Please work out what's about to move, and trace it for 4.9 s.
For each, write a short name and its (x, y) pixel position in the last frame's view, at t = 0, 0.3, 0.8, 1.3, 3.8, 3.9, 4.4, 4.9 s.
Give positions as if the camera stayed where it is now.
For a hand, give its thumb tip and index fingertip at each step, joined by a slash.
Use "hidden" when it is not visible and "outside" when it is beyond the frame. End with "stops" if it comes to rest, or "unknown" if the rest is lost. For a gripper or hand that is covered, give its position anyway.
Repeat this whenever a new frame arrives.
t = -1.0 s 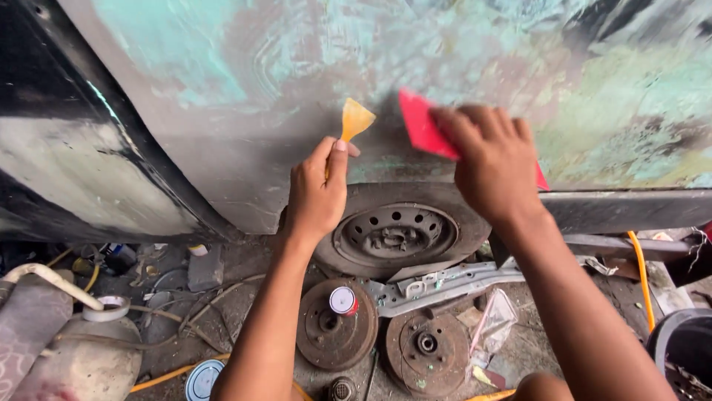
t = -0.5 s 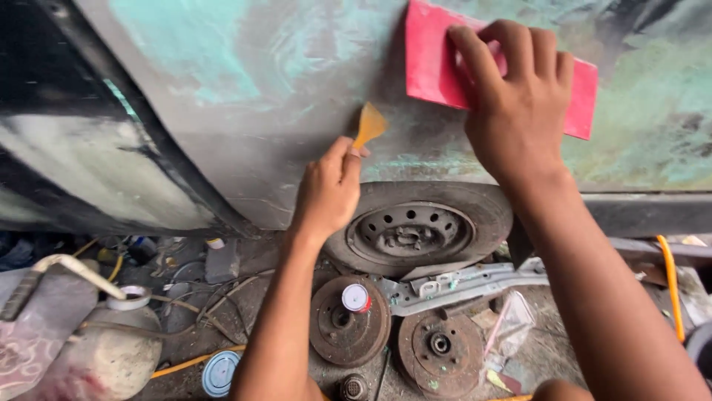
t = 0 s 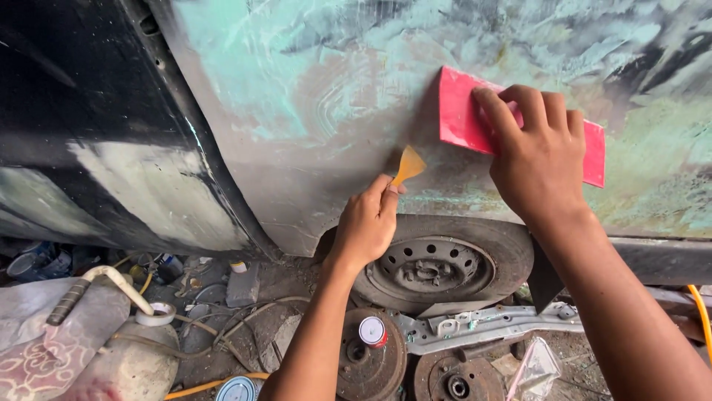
yellow plastic putty knife: (407, 168) (409, 169) (411, 173) (414, 176) (401, 266) (362, 190) (355, 89) (356, 110)
red rectangular filler spreader: (522, 127) (522, 130) (525, 134) (521, 134) (516, 128) (528, 115) (498, 150) (525, 59)
left hand: (392, 188)/(401, 193) (394, 189)/(403, 196) (396, 191)/(408, 197) (396, 197)/(408, 203) (362, 235)/(374, 258) (366, 210)/(378, 236) (348, 121)/(362, 127) (347, 136)/(360, 146)
right hand: (511, 121)/(483, 93) (519, 127)/(483, 94) (514, 142)/(482, 98) (506, 142)/(480, 97) (506, 140)/(468, 94) (507, 127)/(473, 80) (489, 143)/(449, 127) (497, 32)/(500, 27)

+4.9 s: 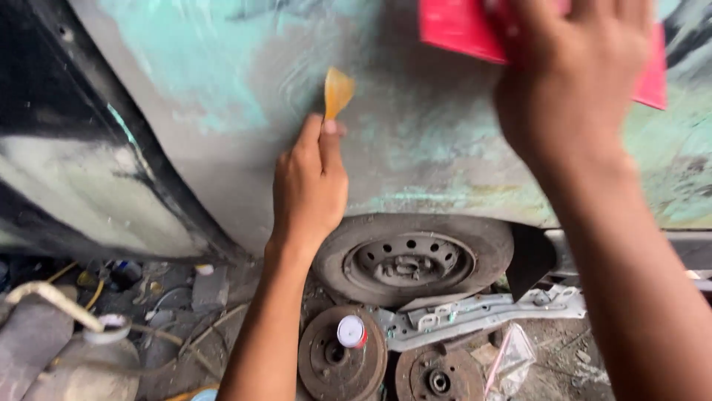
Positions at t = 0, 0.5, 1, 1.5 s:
yellow plastic putty knife: (336, 96) (321, 123) (351, 126) (344, 99)
red rectangular filler spreader: (542, 33) (459, 193) (592, 96) (493, 183)
left hand: (326, 128)/(342, 139) (312, 148)/(332, 164) (334, 150)/(348, 165) (334, 127)/(345, 129)
right hand: outside (437, 199)/(410, 176) (564, 83)/(550, 50) (475, 184)/(439, 160)

